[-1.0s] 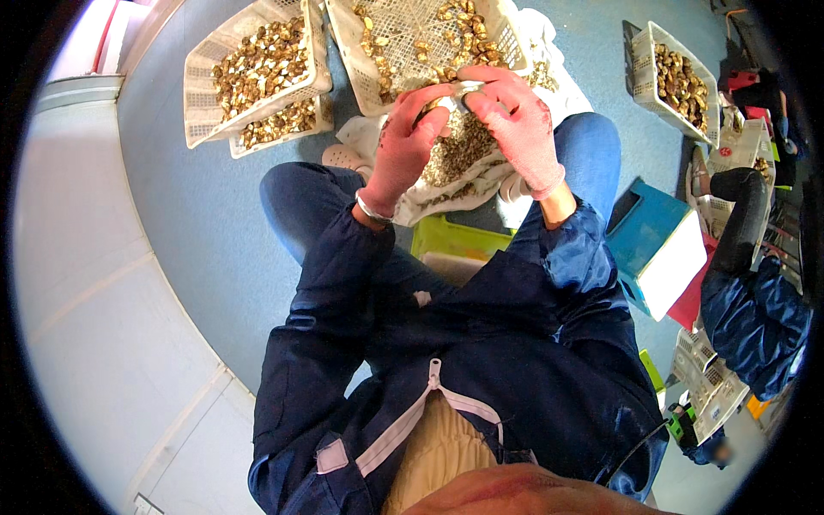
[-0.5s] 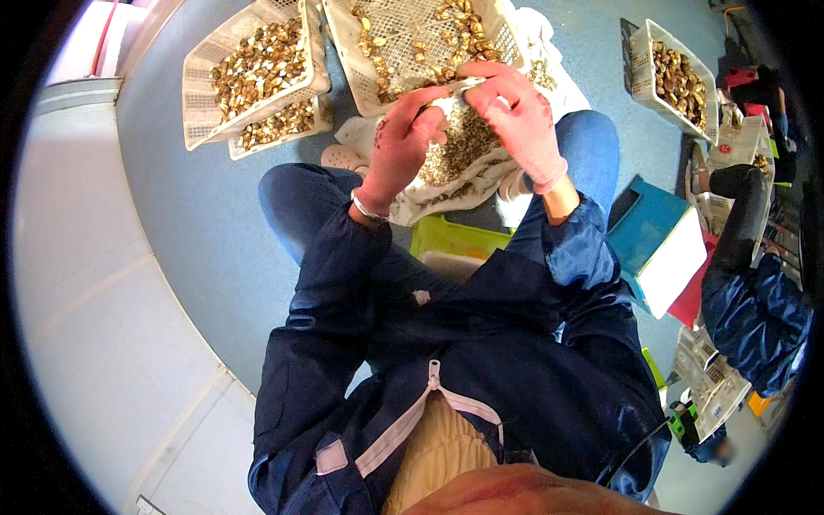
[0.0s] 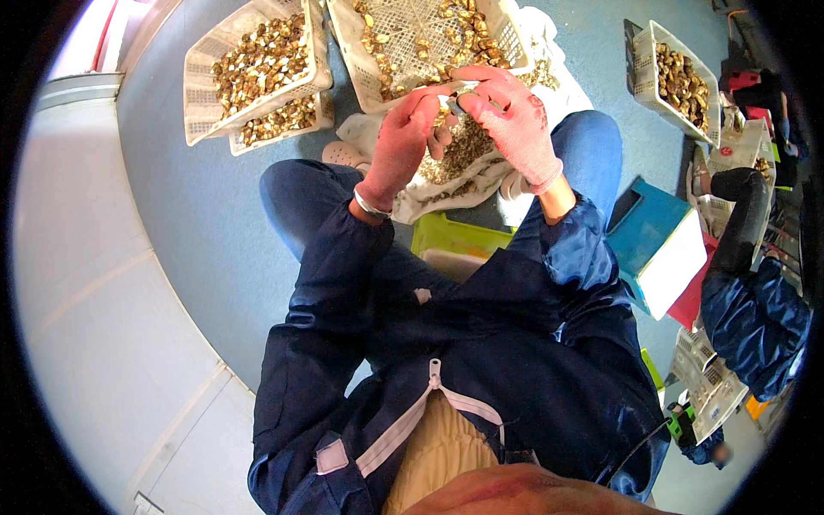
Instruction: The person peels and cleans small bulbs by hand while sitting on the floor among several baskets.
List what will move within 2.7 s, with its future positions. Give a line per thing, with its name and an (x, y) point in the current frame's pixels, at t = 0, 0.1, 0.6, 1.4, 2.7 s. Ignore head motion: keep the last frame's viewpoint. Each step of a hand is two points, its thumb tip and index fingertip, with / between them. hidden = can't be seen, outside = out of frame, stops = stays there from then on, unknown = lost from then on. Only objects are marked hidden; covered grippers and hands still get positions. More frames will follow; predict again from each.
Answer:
small brown and white bulb: (444, 103) (445, 108) (436, 117) (431, 116) (445, 110)
left hand: (434, 98)/(447, 94) (432, 96)/(448, 94) (426, 99)/(446, 98) (420, 104)/(442, 114) (433, 109)/(447, 98)

